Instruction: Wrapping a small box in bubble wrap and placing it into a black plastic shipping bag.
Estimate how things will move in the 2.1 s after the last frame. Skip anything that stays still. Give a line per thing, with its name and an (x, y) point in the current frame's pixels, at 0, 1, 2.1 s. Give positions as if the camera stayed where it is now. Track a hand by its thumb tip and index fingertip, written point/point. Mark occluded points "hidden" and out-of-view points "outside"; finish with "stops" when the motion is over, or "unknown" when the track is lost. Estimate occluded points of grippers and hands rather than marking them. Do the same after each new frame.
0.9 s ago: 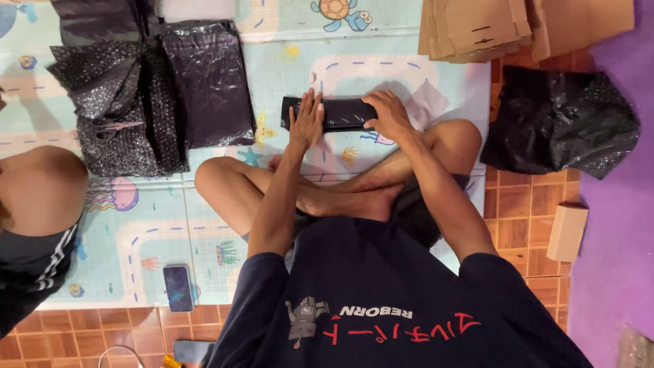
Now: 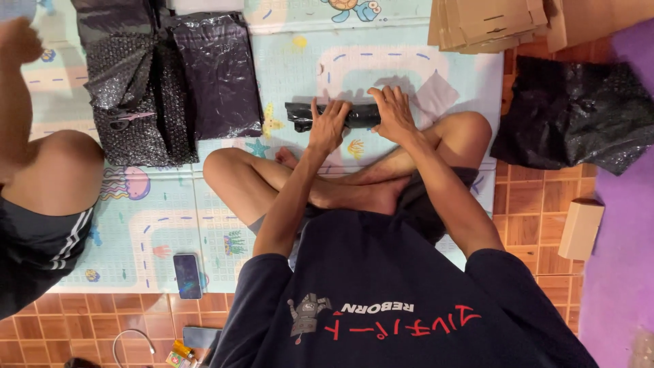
left hand: (343, 128)/(349, 106) (327, 131)/(333, 114) (335, 132)/(326, 114)
right hand: (374, 132)/(370, 98) (378, 136)/(367, 118) (380, 126)/(374, 102)

